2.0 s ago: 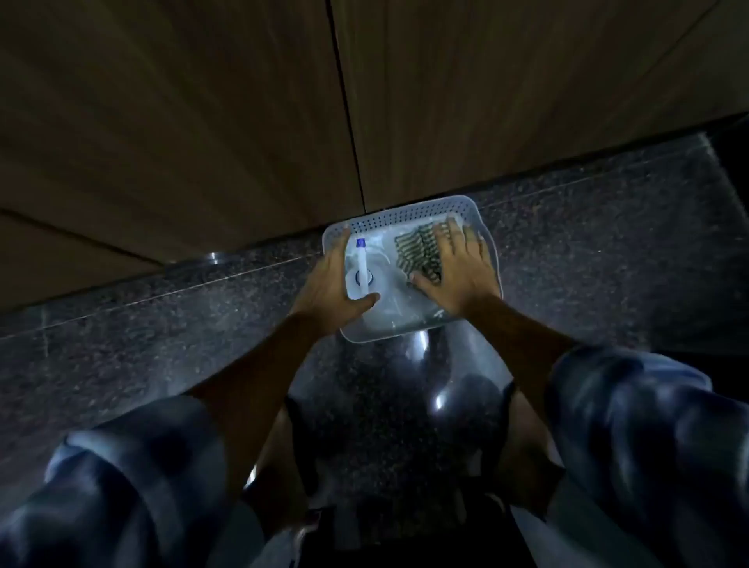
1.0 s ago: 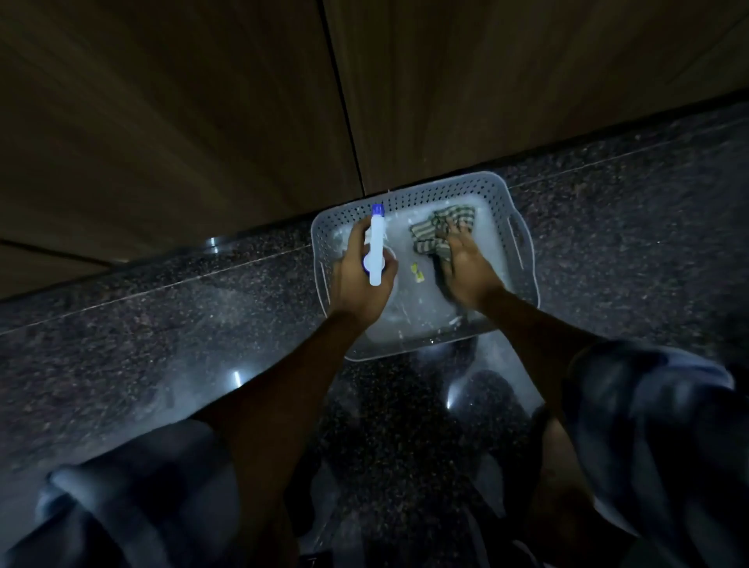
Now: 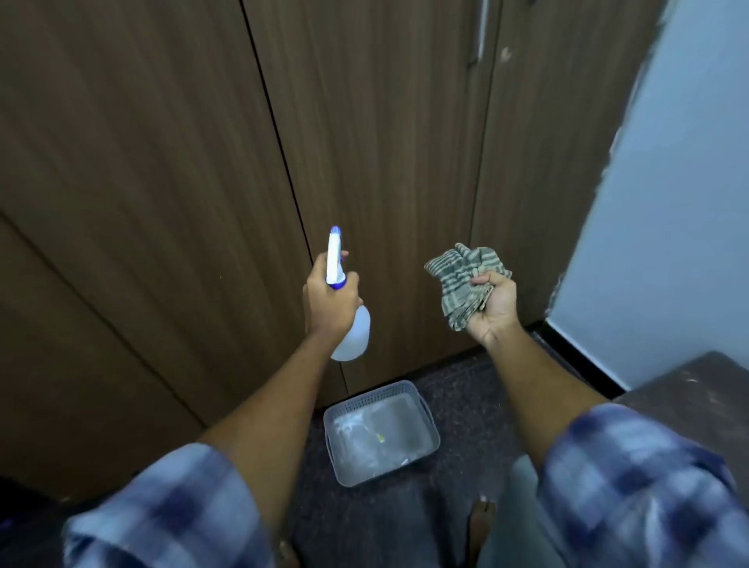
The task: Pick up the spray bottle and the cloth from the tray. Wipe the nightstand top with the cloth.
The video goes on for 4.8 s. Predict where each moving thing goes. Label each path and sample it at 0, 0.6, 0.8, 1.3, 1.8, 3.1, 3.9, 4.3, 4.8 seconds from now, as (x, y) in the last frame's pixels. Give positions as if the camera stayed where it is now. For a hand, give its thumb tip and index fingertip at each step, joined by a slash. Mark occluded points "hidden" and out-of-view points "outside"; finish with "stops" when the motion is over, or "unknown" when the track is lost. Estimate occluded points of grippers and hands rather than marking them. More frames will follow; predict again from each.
white spray bottle with blue nozzle: (344, 300) (609, 276) outside outside (684, 394) (562, 417) (575, 432) (563, 438) (601, 393)
green checked cloth: (466, 282) outside outside outside outside (735, 420) outside (646, 399) (740, 460)
left hand: (350, 278)/(347, 258) (624, 248)/(643, 226) outside outside (729, 370)/(739, 369) (595, 404)/(595, 402) (609, 419)/(612, 419) (595, 424)/(592, 425) (635, 382)/(642, 384)
right hand: (475, 283)/(462, 259) outside outside outside outside (704, 429)/(721, 412) (734, 490)/outside (624, 421)/(635, 391) (718, 478)/(736, 453)

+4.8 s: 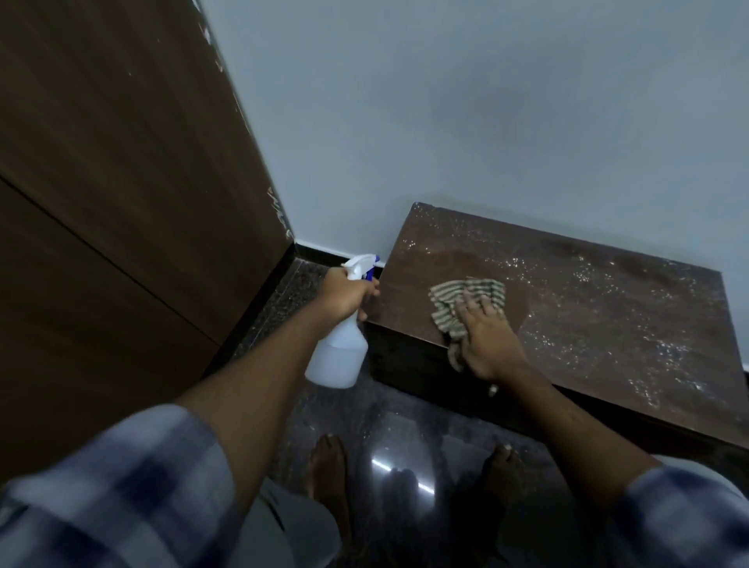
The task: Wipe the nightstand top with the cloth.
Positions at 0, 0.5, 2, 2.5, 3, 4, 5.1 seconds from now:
white spray bottle with blue nozzle: (344, 328) (346, 302) (361, 274) (420, 285) (432, 286) (441, 415) (403, 414)
green checked cloth: (466, 306) (470, 239) (428, 211) (506, 286) (499, 244) (588, 320) (506, 333)
left hand: (365, 294)/(373, 290) (375, 271)/(378, 273) (388, 244)/(386, 243) (448, 255)/(453, 257) (462, 251)/(458, 252) (464, 368)/(471, 369) (404, 373)/(408, 364)
right hand: (461, 337)/(462, 298) (452, 261)/(456, 238) (418, 228)/(417, 205) (497, 303)/(498, 270) (502, 258)/(499, 241) (591, 333)/(580, 317) (504, 364)/(505, 331)

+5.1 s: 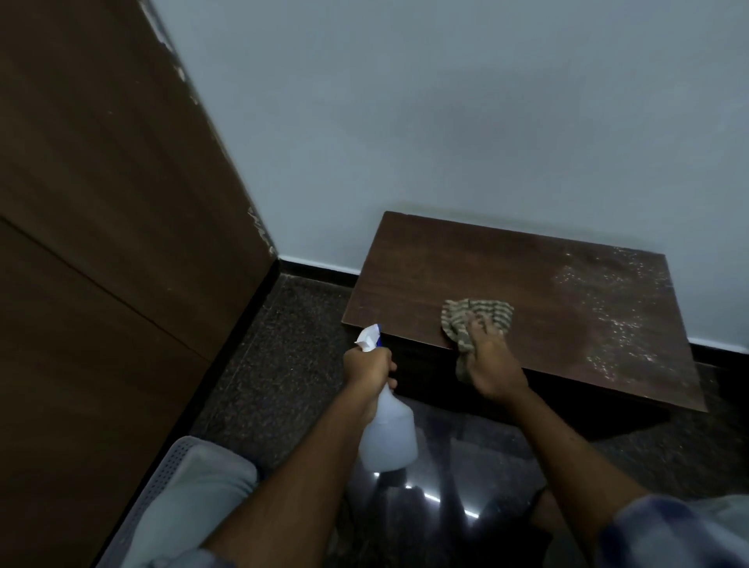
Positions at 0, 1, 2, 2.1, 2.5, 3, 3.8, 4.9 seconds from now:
white spray bottle with blue nozzle: (384, 405) (399, 373) (526, 409) (526, 407) (560, 392) (519, 322) (526, 290) (568, 293)
green checked cloth: (475, 323) (454, 320) (679, 351) (670, 359) (663, 366) (637, 302) (649, 302) (675, 299)
left hand: (382, 366)/(387, 358) (415, 337)/(424, 330) (564, 379)/(559, 376) (562, 378)/(558, 376) (595, 360)/(601, 364) (551, 295)/(548, 301) (554, 257)/(552, 263) (603, 266)/(606, 271)
right hand: (475, 352)/(475, 322) (451, 352)/(448, 311) (633, 379)/(662, 350) (620, 377)/(641, 356) (629, 398)/(644, 356) (595, 316)/(607, 294) (623, 313)/(648, 300) (658, 317)/(681, 307)

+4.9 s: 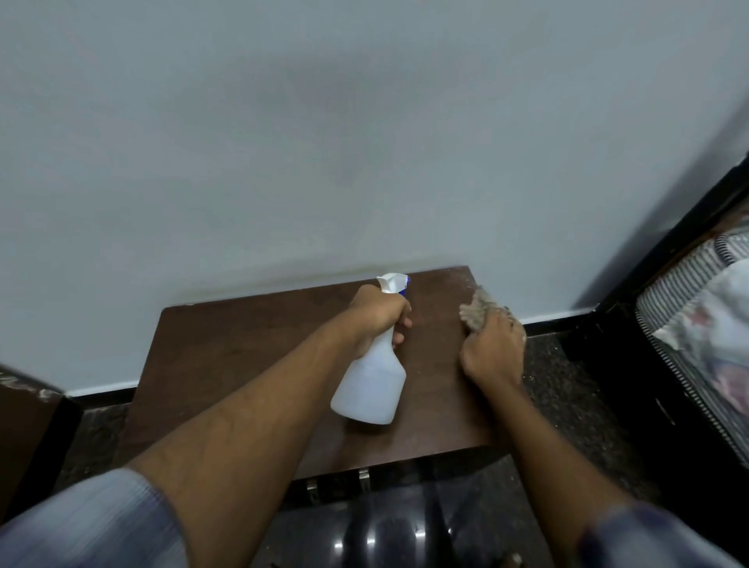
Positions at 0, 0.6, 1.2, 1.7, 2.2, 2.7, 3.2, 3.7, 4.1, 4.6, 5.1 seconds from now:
white spray bottle with blue nozzle: (377, 356) (380, 381) (376, 388) (374, 405) (408, 505) outside outside outside outside (79, 519) outside
green checked cloth: (485, 313) (465, 271) (451, 275) (398, 294) (506, 395) (389, 416) (337, 405) (200, 427) (133, 464) (198, 382) (282, 457)
left hand: (399, 314)/(406, 316) (406, 337)/(409, 333) (402, 336)/(405, 333) (403, 353)/(409, 351) (433, 447)/(447, 448) (329, 527)/(336, 500) (201, 552)/(215, 534) outside/(144, 553) (98, 564)/(107, 556) (76, 456)/(90, 443) (219, 539)/(232, 522)
right hand: (476, 338)/(493, 317) (452, 301)/(448, 273) (443, 293)/(457, 271) (407, 326)/(397, 305) (502, 442)/(494, 388) (402, 467)/(398, 410) (332, 455)/(343, 406) (186, 485)/(189, 435) (160, 487)/(129, 459) (188, 426)/(186, 376) (307, 499)/(279, 445)

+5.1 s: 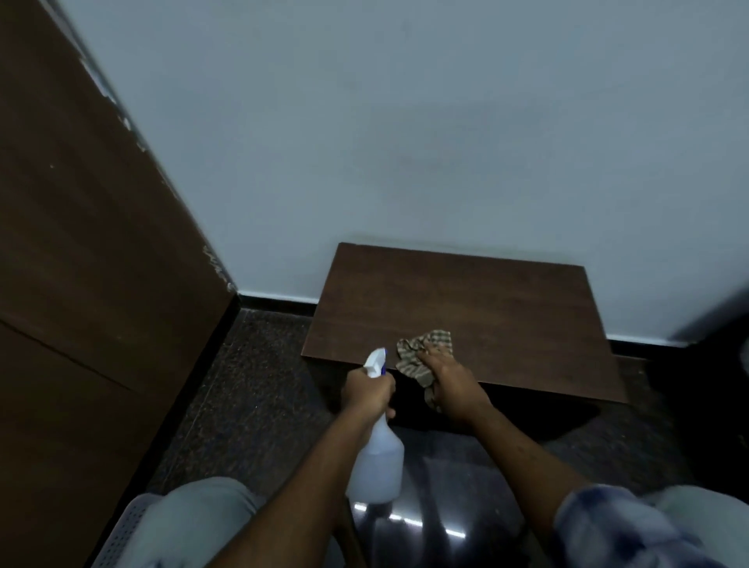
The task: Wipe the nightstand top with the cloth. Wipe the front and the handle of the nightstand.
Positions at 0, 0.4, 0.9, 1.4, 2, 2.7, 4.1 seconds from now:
white spray bottle with blue nozzle: (378, 433) (432, 459) (443, 480) (427, 475) (426, 459) (410, 480) (433, 475)
green checked cloth: (423, 356) (525, 433) (536, 498) (473, 420) (458, 394) (453, 441) (490, 462)
left hand: (386, 384)/(388, 382) (450, 410)/(453, 407) (465, 437)/(461, 427) (451, 438)/(451, 430) (442, 428)/(447, 416) (427, 438)/(422, 414) (452, 438)/(450, 430)
right hand: (436, 386)/(420, 349) (536, 420)/(519, 414) (560, 474)/(532, 466) (498, 407)/(473, 397) (485, 399)/(472, 382) (470, 433)/(445, 427) (509, 456)/(482, 448)

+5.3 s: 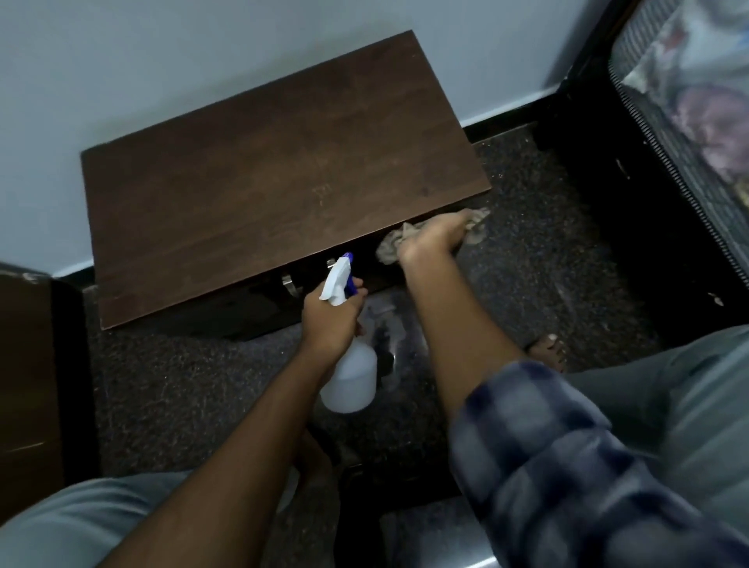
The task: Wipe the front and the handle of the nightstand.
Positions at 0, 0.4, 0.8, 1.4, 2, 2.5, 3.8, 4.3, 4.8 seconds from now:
white spray bottle with blue nozzle: (346, 342) (366, 324) (405, 318) (386, 334) (351, 347) (348, 360) (345, 349) (386, 317) (388, 307)
green checked cloth: (427, 235) (448, 245) (460, 230) (415, 227) (378, 248) (376, 263) (378, 288) (428, 266) (442, 254)
left hand: (357, 301)/(357, 282) (382, 285)/(389, 269) (432, 278)/(427, 269) (397, 295)/(401, 278) (355, 301)/(349, 280) (354, 322)/(350, 301) (348, 324)/(337, 302) (403, 297)/(407, 282) (413, 293)/(409, 289)
right hand: (451, 211)/(417, 207) (475, 231)/(448, 225) (491, 216)/(456, 217) (477, 180)/(435, 185) (434, 217)/(400, 208) (411, 236)/(386, 230) (410, 254)/(391, 257) (437, 261)/(421, 255) (473, 238)/(447, 234)

